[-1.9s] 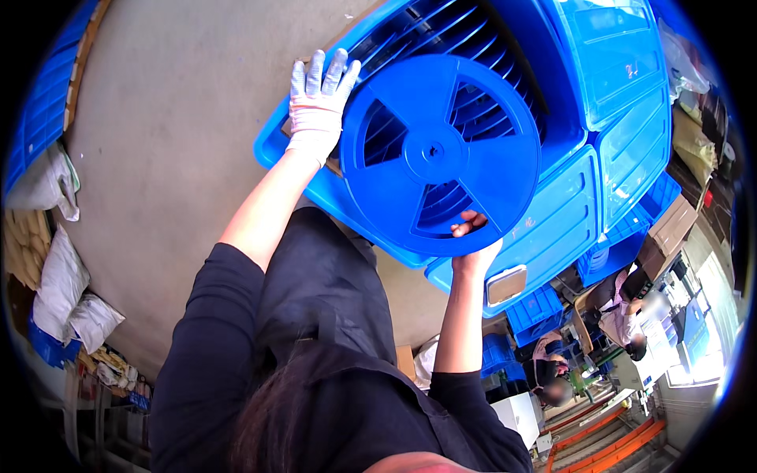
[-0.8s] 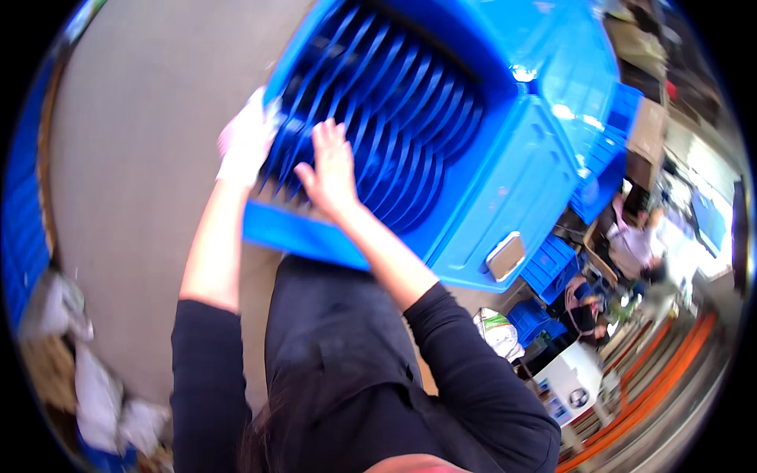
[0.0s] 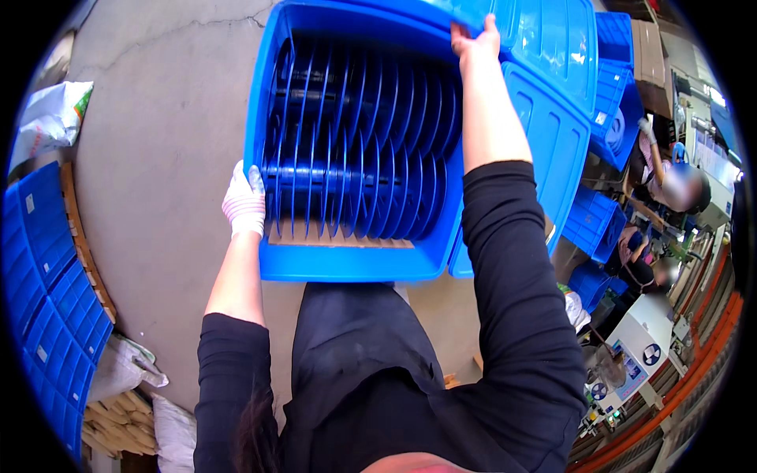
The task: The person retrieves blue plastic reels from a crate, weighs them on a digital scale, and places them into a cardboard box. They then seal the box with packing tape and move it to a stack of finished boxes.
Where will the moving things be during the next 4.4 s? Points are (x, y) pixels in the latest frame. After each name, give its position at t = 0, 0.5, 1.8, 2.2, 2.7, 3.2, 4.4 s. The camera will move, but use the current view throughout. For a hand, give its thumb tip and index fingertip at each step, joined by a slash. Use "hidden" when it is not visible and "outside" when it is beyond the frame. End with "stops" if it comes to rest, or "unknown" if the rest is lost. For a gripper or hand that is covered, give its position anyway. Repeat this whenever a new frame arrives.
blue crate lid: (438, 9) (431, 153) (392, 155) (403, 134) stops
left hand: (252, 166)/(240, 162) (211, 193)/(218, 173) (237, 193)/(229, 167) (241, 186)/(219, 166) (344, 205)/(343, 168) (392, 192)/(382, 161) (430, 141)/(403, 141)
right hand: (490, 17)/(477, 16) (470, 258)/(463, 235) (439, 303)/(432, 302) (444, 329)/(441, 329) (457, 328)/(457, 325) (461, 333)/(459, 330) (491, 338)/(487, 336)

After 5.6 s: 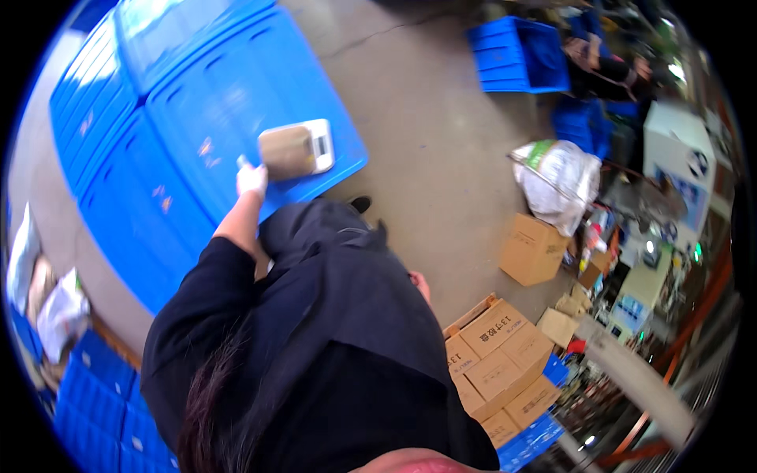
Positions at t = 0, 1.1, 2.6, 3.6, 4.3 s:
digital scale: (296, 150) (294, 164) (301, 141) (438, 198) (493, 252)
left hand: (263, 165)/(240, 158) (281, 133)/(271, 140) (276, 117)/(290, 122) (414, 149)/(429, 167) (485, 198)/(472, 206)
right hand: (406, 274)/(405, 271) (409, 268)/(411, 266) (411, 249)/(414, 244) (456, 219)/(431, 195) (487, 274)/(486, 253)

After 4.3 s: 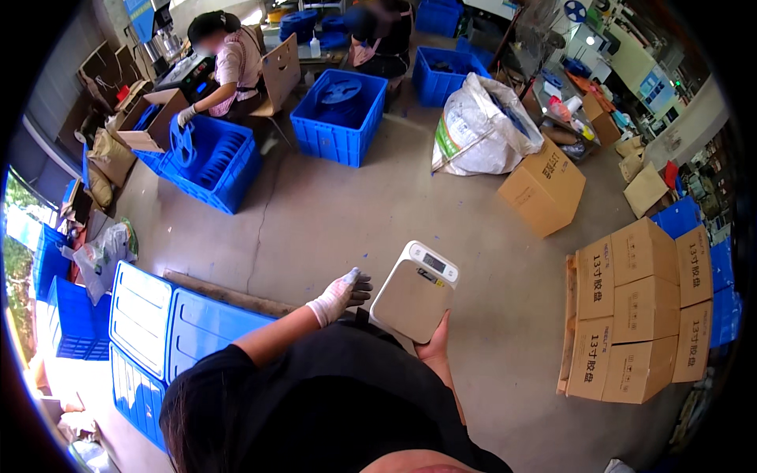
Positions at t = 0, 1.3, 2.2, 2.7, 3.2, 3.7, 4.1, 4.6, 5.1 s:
digital scale: (415, 292) (306, 109) (309, 18) (316, 17) (290, 38) (297, 55) stops
left hand: (356, 268)/(370, 280) (278, 116)/(291, 121) (289, 40)/(299, 41) (298, 59)/(297, 51) (294, 67)/(299, 61) stops
right hand: (450, 307)/(428, 293) (347, 104)/(326, 117) (332, 32)/(328, 35) (341, 26)/(337, 30) (303, 43)/(301, 46) (307, 61)/(307, 64) (308, 62)/(310, 66) (304, 55)/(305, 60) (300, 74)/(300, 80)

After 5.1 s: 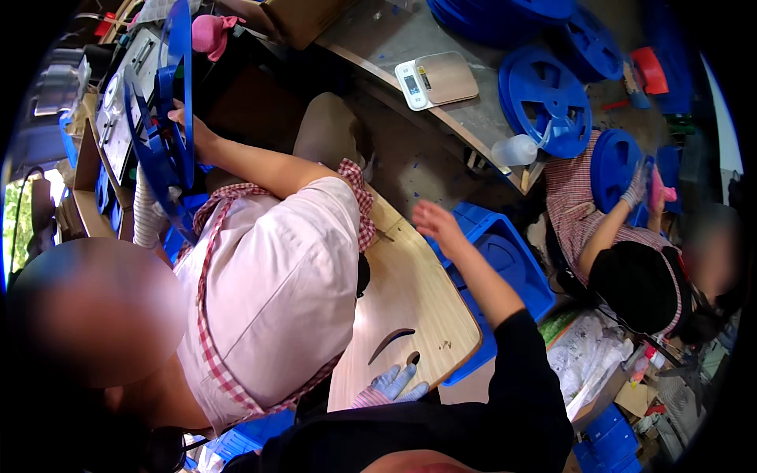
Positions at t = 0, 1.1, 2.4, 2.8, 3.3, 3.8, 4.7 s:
left hand: (405, 387)/(425, 359) (399, 368)/(424, 349) outside outside unknown
right hand: (425, 209)/(420, 201) (414, 409)/(412, 406) (408, 434)/(403, 433) (425, 429)/(421, 429) (440, 423)/(441, 416) (420, 439)/(423, 433) (468, 457)/(467, 452)

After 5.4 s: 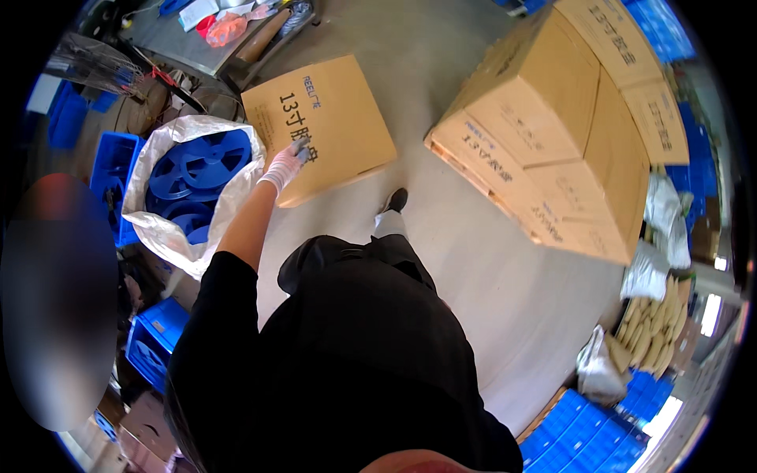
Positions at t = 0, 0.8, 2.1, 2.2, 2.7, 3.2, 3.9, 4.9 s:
empty cardboard box: (322, 128) (294, 145) (317, 36) stops
blue plastic reel disc: hidden hidden (267, 90) (267, 90) (267, 90) (267, 90) (245, 86) (187, 120)
left hand: (296, 158)/(298, 149) (337, 257)/(330, 240) (336, 151)/(332, 155) (346, 118)/(340, 119) (315, 127)/(306, 126) (305, 147)/(293, 142) (315, 133)/(303, 134) (326, 169)/(322, 176)
right hand: (428, 293)/(428, 290) (356, 147)/(359, 147) (453, 31)/(451, 37) (439, 27)/(437, 34) (344, 60)/(340, 68) (274, 120)/(277, 120) (253, 75)/(251, 76) (175, 73)/(177, 85)

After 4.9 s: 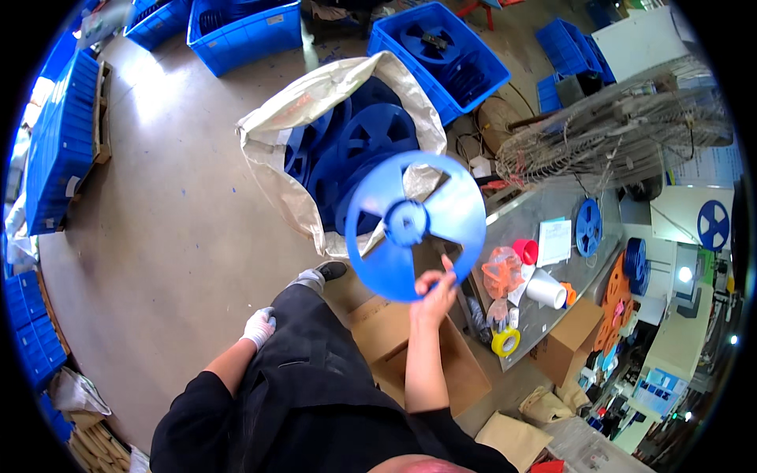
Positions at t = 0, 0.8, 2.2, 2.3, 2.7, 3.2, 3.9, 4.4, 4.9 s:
blue plastic reel disc: (412, 223) (374, 204) hidden hidden hidden hidden hidden hidden hidden
left hand: (273, 318)/(271, 308) (297, 288)/(295, 279) (366, 409)/(359, 399) (389, 415)/(385, 405) (428, 418)/(421, 408) (494, 388)/(492, 380) (514, 400)/(512, 396) (543, 388)/(539, 382) (528, 392)/(524, 389)
right hand: (453, 270)/(443, 256) (423, 376)/(426, 367) (433, 449)/(432, 445) (434, 461)/(433, 457) (470, 451)/(466, 447) (498, 434)/(498, 430) (548, 419)/(546, 418) (572, 384)/(570, 381) (591, 344)/(589, 340)

